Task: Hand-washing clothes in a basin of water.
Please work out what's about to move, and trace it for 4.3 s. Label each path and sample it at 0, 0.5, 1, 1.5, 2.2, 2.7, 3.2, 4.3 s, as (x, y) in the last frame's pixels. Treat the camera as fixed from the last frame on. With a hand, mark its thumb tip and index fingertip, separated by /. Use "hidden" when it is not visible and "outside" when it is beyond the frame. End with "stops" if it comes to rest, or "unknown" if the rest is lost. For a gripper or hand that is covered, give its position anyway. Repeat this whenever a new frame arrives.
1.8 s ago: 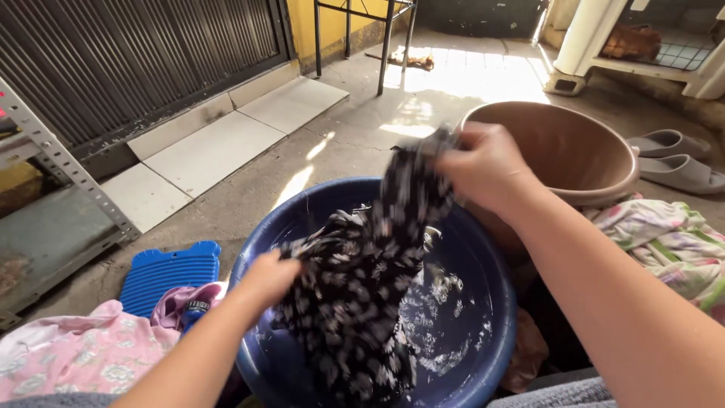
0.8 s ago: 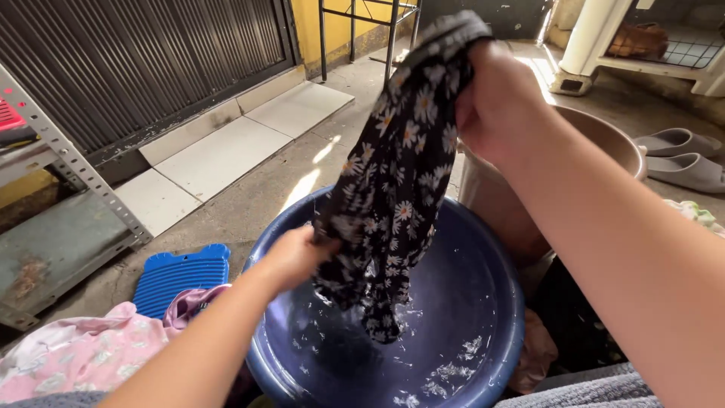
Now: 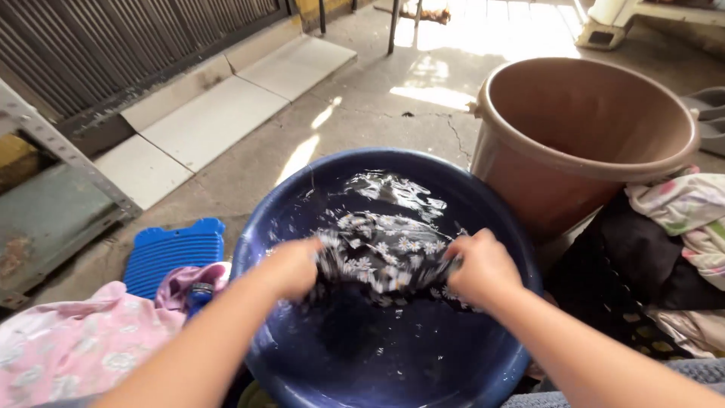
black daisy-print garment: (382, 261) (402, 286) (385, 311) (383, 222) (416, 206) (431, 212) (431, 203) (406, 193)
left hand: (308, 268)/(325, 252) (378, 365)/(385, 351) (370, 327)/(364, 318) (402, 136)/(408, 150) (332, 187)/(375, 224) (388, 179)/(413, 176) (358, 184)/(421, 206) (334, 148)/(370, 141)
right hand: (457, 274)/(449, 258) (446, 349)/(442, 340) (412, 304)/(406, 306) (395, 275)/(430, 201) (447, 156)/(422, 160) (478, 193)/(440, 192) (476, 142)/(449, 147) (479, 209)/(428, 185)

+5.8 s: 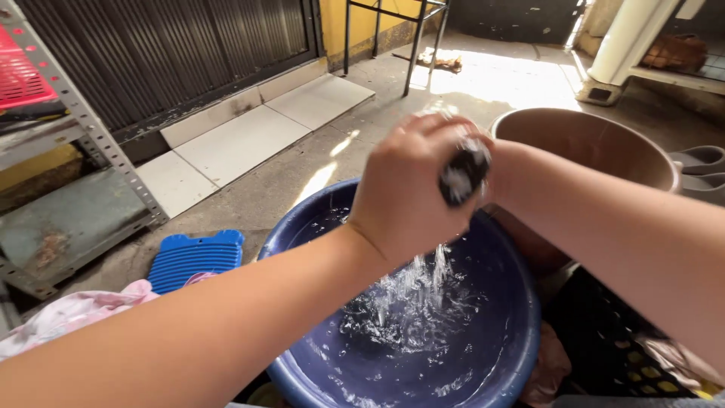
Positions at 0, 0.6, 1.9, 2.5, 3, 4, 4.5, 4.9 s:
black daisy-print garment: (462, 172) (395, 210) (424, 245) (428, 224) (406, 200) (427, 210) (422, 278) (430, 307)
left hand: (479, 180)/(477, 142) (428, 280)/(425, 275) (450, 317)/(444, 310) (372, 183)/(370, 175) (380, 150)/(409, 155) (476, 263)/(474, 261) (470, 308)/(468, 299) (473, 348)/(470, 334)
right hand: (508, 135)/(508, 112) (357, 183)/(385, 196) (396, 203)/(405, 214) (475, 173)/(420, 195) (442, 152)/(401, 161) (372, 234)/(371, 250) (386, 252)/(396, 253) (397, 284)/(397, 284)

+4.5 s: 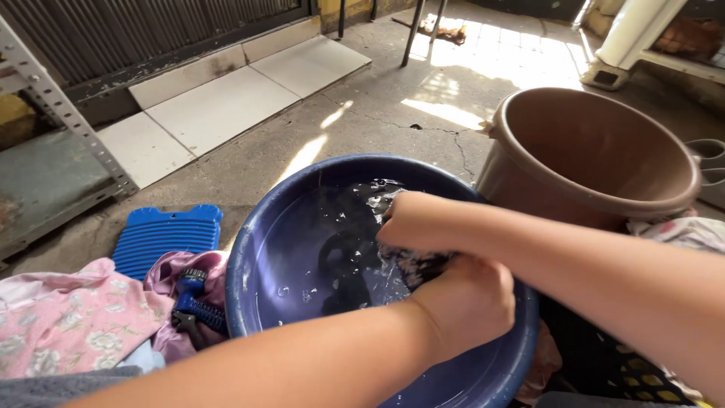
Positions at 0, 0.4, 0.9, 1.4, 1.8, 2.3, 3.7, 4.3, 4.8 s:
black daisy-print garment: (421, 265) (427, 293) (456, 282) (463, 248) (570, 172) (563, 159) stops
white tulip-print garment with green trim: (685, 233) (685, 233) (685, 233) (685, 233) (685, 233) (685, 233) outside (559, 236) (425, 273)
left hand: (479, 305)/(477, 294) (481, 349)/(478, 334) (463, 313)/(462, 271) (437, 211)/(461, 227) (554, 130)/(572, 135) (521, 174)/(522, 149) (520, 245)/(546, 193) (478, 199)/(468, 197) (339, 206)/(333, 207)
right hand: (386, 238)/(396, 238) (397, 273)/(397, 272) (450, 247)/(440, 278) (548, 218)/(505, 241) (698, 162)/(650, 158) (680, 163)/(653, 166) (709, 207)/(699, 200) (675, 121)/(640, 111) (569, 132)/(558, 119)

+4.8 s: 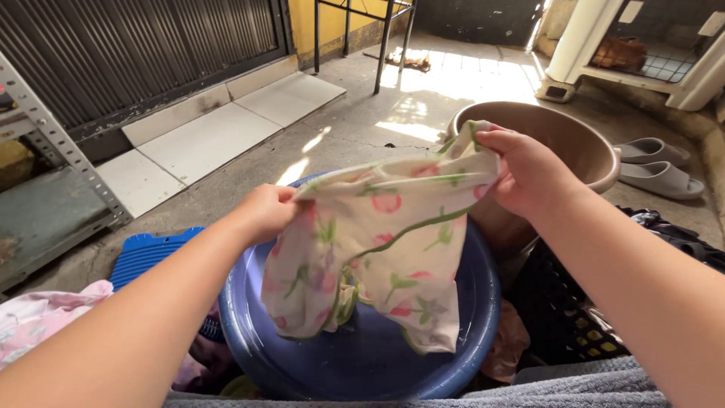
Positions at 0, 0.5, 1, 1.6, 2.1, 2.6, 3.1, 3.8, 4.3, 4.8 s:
white tulip-print garment with green trim: (374, 244) (368, 263) (370, 258) (377, 293) (369, 282) (363, 260) (368, 281) (374, 299) (365, 311) (356, 289)
left hand: (312, 209)/(308, 211) (321, 264)/(317, 244) (361, 327)/(350, 285) (364, 326)/(351, 310) (346, 319)/(334, 299) (325, 224)/(336, 224) (349, 245)/(339, 239) (355, 319)/(346, 311) (354, 310)/(349, 316) (336, 199)/(348, 209)
right hand: (479, 134)/(472, 126) (423, 265)/(428, 238) (401, 318)/(396, 272) (411, 337)/(404, 330) (389, 250)/(384, 254) (420, 223)/(413, 218) (443, 279)/(437, 261) (404, 360)/(406, 338) (384, 322)/(387, 311) (398, 247)/(393, 255)

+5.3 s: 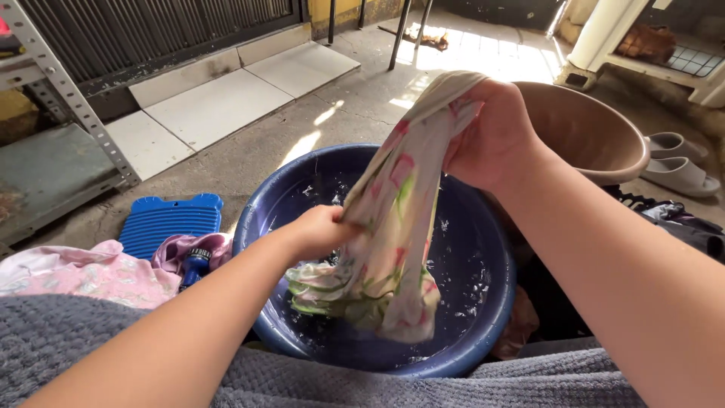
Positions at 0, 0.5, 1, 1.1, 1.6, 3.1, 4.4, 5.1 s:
white tulip-print garment with green trim: (391, 221) (372, 232) (387, 238) (390, 237) (380, 239) (381, 269) (404, 260) (414, 232)
left hand: (363, 237)/(358, 234) (371, 154)/(391, 166) (332, 220)/(336, 206) (333, 219)/(331, 216) (279, 177)/(286, 187) (312, 245)/(325, 248) (407, 245)/(415, 238) (394, 174)/(410, 177)
right hand: (452, 90)/(432, 92) (389, 259)/(384, 261) (456, 177)/(431, 186) (470, 161)/(443, 173) (515, 176)/(492, 182) (469, 239)/(454, 255) (396, 262)/(400, 237) (414, 170)/(384, 161)

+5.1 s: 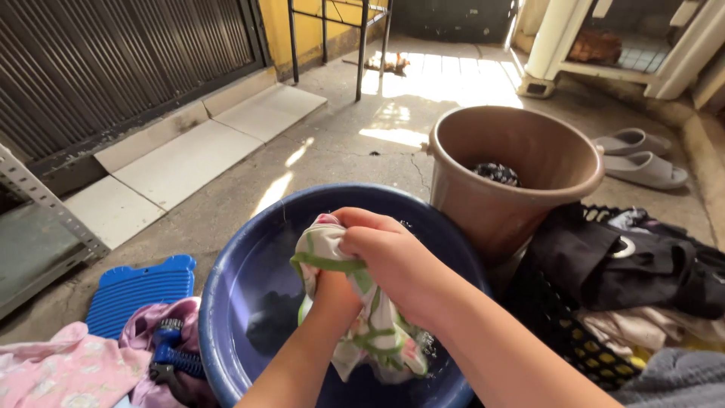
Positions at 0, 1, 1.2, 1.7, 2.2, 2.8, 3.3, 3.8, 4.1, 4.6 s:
white tulip-print garment with green trim: (362, 300) (354, 272) (346, 271) (364, 268) (363, 242) (353, 256) (381, 314) (367, 323) (361, 313) (352, 314)
left hand: (341, 232)/(361, 229) (342, 210)/(358, 219) (340, 214)/(352, 213) (357, 203)/(386, 219) (331, 133)/(385, 147) (301, 111)/(353, 141) (349, 327)/(335, 320) (306, 314)/(322, 300) (290, 281)/(296, 282) (339, 343)/(336, 320)
right hand: (341, 247)/(310, 238) (363, 227)/(355, 210) (359, 194)/(340, 187) (404, 189)/(394, 182) (374, 295)/(374, 299) (408, 276)/(385, 283) (369, 262)/(364, 262) (389, 284)/(386, 279) (420, 281)/(420, 278) (366, 343)/(373, 328)

